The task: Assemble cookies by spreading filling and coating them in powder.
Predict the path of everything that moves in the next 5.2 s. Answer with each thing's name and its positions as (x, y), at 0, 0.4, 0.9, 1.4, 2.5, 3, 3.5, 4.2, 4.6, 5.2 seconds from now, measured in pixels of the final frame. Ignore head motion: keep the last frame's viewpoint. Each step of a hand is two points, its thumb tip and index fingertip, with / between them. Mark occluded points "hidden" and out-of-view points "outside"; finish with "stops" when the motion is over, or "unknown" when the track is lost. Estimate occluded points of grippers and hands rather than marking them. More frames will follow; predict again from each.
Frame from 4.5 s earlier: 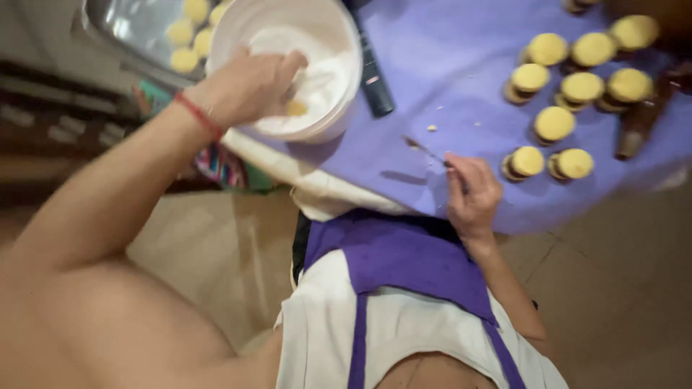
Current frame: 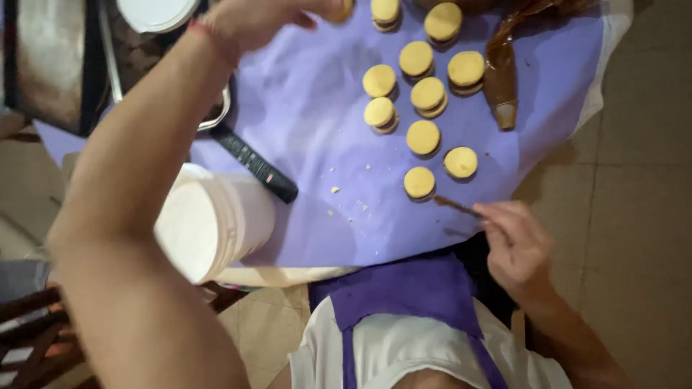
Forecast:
table knife: (463, 209) (391, 223) (373, 268) (376, 278) (401, 278) (358, 296) (356, 293) (386, 270) (345, 296) (348, 265)
yellow sandwich cookie with brown filling: (339, 10) (318, 250) (308, 267) (331, 293) (314, 302) (308, 283) (311, 273) (305, 301) (301, 287) (298, 294)
left hand: (327, 30)/(334, 22) (313, 277)/(332, 218) (292, 295)/(322, 233) (293, 320)/(342, 231) (285, 328)/(323, 238) (285, 308)/(305, 239) (291, 297)/(308, 235) (274, 327)/(308, 227) (271, 313)/(303, 232) (267, 319)/(297, 230)
right hand: (486, 221)/(481, 207) (436, 216)/(415, 217) (415, 262)/(386, 267) (414, 275)/(385, 283) (441, 277)/(407, 288) (396, 290)/(363, 301) (398, 284)/(360, 294) (428, 266)/(392, 276) (384, 289)/(349, 298) (387, 264)/(355, 270)

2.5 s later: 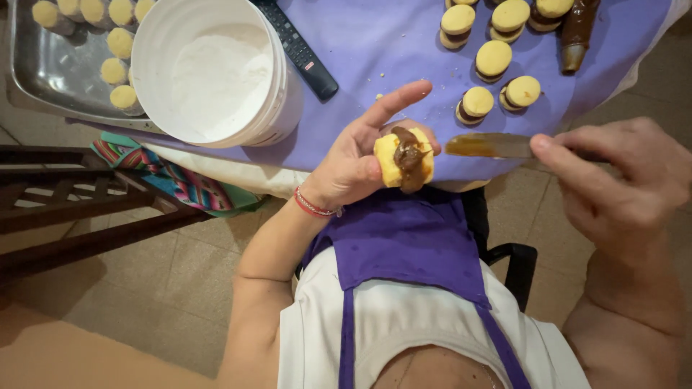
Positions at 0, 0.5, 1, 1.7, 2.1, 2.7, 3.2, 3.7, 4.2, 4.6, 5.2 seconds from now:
table knife: (508, 146) (461, 155) (453, 156) (492, 136) (450, 151) (462, 117) (416, 141) (422, 150) (462, 126) (427, 152) (434, 126)
yellow sandwich cookie with brown filling: (404, 158) (402, 135) (401, 129) (394, 154) (395, 136) (386, 147) (361, 119) (368, 139) (368, 140) (372, 131) (385, 155)
left hand: (378, 169)/(422, 95) (379, 150)/(402, 92) (382, 144)/(400, 93) (371, 162)/(406, 81) (371, 146)/(401, 84) (359, 156)/(393, 82) (336, 129)/(361, 75) (343, 144)/(366, 80) (342, 150)/(371, 80) (340, 136)/(367, 77) (356, 157)/(388, 84)
right hand: (550, 151)/(528, 146) (504, 155)/(482, 149) (501, 153)/(474, 146) (537, 140)/(515, 131) (496, 147)/(469, 142) (507, 122)/(484, 112) (453, 132)/(430, 140) (455, 144)/(435, 141) (511, 125)/(484, 118) (459, 140)/(442, 145) (485, 113)/(464, 111)

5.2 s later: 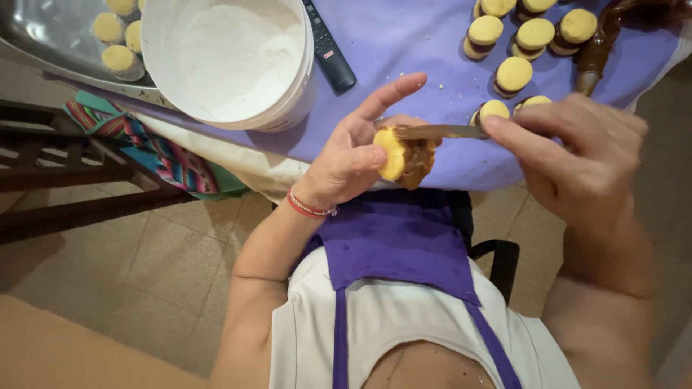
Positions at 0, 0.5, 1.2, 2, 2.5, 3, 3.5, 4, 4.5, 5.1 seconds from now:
table knife: (458, 132) (450, 143) (441, 140) (453, 141) (467, 135) (457, 147) (463, 141) (476, 164) (504, 167) (457, 169)
yellow sandwich cookie with brown filling: (404, 155) (394, 130) (395, 123) (404, 142) (412, 151) (411, 120) (419, 123) (428, 154) (425, 163) (420, 139)
left hand: (380, 153)/(413, 84) (369, 135)/(395, 85) (374, 129)/(396, 81) (375, 144)/(414, 90) (391, 153)/(418, 86) (387, 115)/(411, 82) (397, 132)/(419, 87) (411, 174)/(432, 79) (410, 180)/(441, 85) (407, 150)/(430, 82)
right hand: (509, 126)/(494, 121) (492, 140)/(470, 141) (481, 142)/(463, 140) (485, 140)/(479, 142) (518, 140)/(507, 130) (493, 154)/(478, 147) (504, 155)/(488, 143) (514, 161)/(503, 161) (550, 166)/(537, 160) (496, 169)/(486, 166)

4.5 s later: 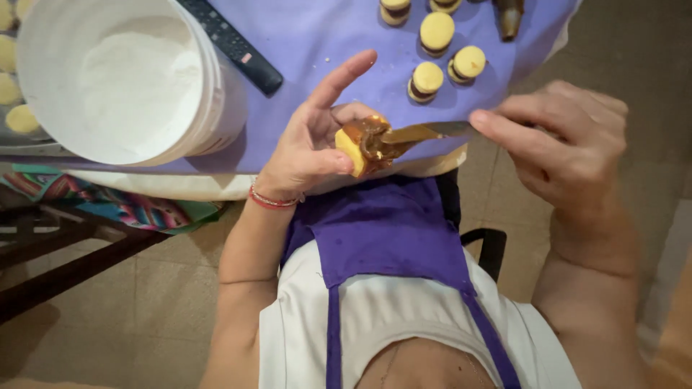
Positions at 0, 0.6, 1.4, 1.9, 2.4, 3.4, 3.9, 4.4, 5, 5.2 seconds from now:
table knife: (446, 130) (399, 144) (391, 132) (381, 137) (384, 121) (404, 110) (367, 123) (359, 113) (356, 114) (352, 136)
yellow sandwich cookie with brown filling: (365, 146) (354, 121) (343, 115) (333, 115) (340, 138) (333, 149) (315, 128) (313, 125) (311, 121) (300, 115)
left hand: (349, 168)/(365, 60) (337, 138)/(354, 60) (318, 121)/(346, 70) (309, 127)/(327, 69) (320, 153)/(329, 80) (315, 170)/(310, 59) (292, 141)/(300, 62) (289, 134)/(304, 69) (289, 132)/(307, 75) (279, 127)/(299, 74)
right hand: (491, 118)/(473, 115) (438, 133)/(423, 135) (433, 124)/(410, 127) (420, 125)/(398, 127) (422, 105)/(405, 115) (436, 90)/(421, 94) (408, 109)/(388, 112) (403, 100)/(379, 103) (396, 99)/(376, 105) (390, 119)/(368, 122)

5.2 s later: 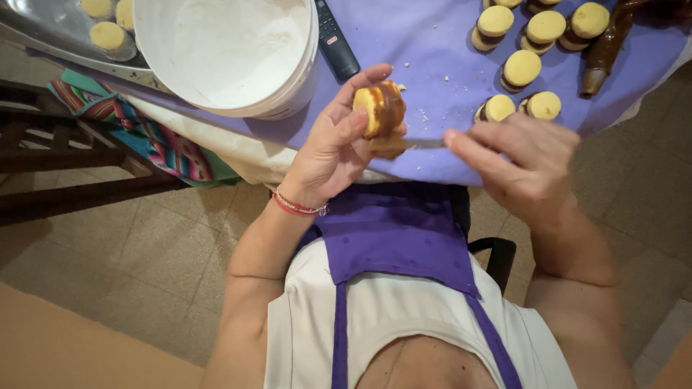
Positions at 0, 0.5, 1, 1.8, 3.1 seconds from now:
table knife: (424, 144) (447, 112) (415, 96) (405, 104) (416, 98)
yellow sandwich cookie with brown filling: (378, 110) (230, 31) (235, 66) (271, 78) (279, 78)
left hand: (361, 116)/(385, 71) (243, 51)/outside (236, 67)/(247, 39) (273, 80)/(285, 50) (279, 67)/(286, 26)
right hand: (465, 138)/(448, 135) (461, 120)/(453, 108) (434, 108)/(427, 93) (423, 113)/(421, 100) (433, 107)/(425, 95)

